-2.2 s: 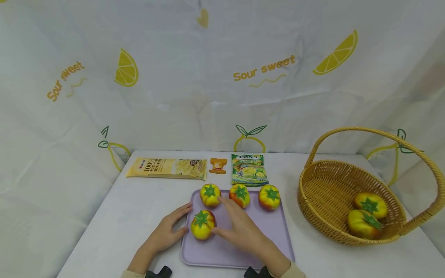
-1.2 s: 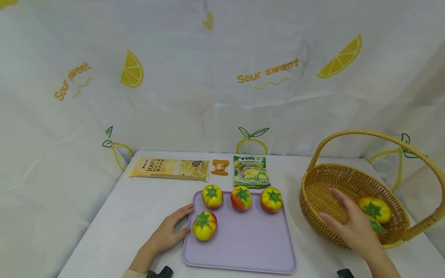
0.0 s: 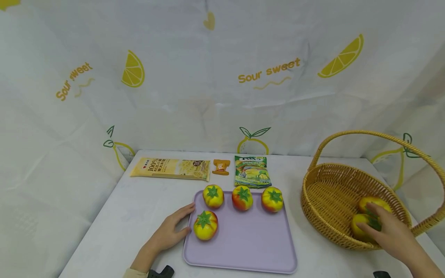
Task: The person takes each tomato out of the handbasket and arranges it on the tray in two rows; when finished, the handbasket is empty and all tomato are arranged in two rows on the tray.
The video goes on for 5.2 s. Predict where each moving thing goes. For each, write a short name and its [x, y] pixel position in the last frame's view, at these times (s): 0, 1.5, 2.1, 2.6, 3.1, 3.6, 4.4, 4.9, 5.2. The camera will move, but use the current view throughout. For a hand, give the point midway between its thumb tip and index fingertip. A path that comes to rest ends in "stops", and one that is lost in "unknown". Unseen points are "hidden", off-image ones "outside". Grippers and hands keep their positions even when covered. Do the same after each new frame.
yellow-red tomato with green stem: [366, 227] [359, 223] [347, 207] [320, 204] [281, 215] [253, 220] [239, 226] stops
right hand: [368, 212] [360, 217] [350, 205] [322, 202] [281, 214] [253, 219] [239, 224] stops

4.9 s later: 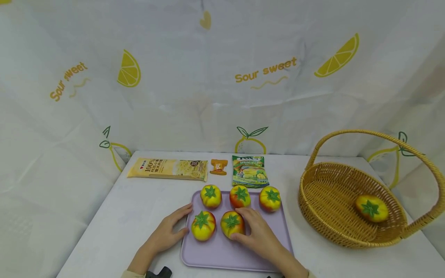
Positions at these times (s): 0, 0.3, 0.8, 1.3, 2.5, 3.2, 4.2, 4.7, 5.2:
yellow-red tomato with green stem: [372, 208] [372, 208] [372, 208] [372, 208] [367, 206] [365, 204] [353, 199] [324, 199] [291, 213]
right hand: [237, 224] [238, 223] [251, 219] [310, 199] [366, 195] [374, 203] [359, 194] [329, 197] [294, 212]

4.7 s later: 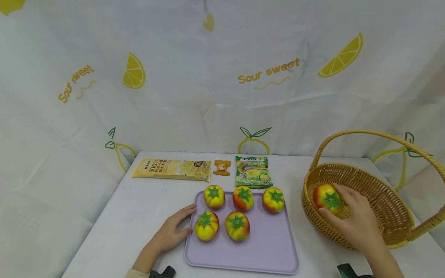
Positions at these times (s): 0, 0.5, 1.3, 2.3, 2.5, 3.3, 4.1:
yellow-red tomato with green stem: [328, 200] [294, 214] [274, 231] [275, 229] [273, 228] [270, 229] [269, 229]
right hand: [333, 198] [298, 213] [275, 230] [276, 226] [276, 227] [276, 228] [288, 222]

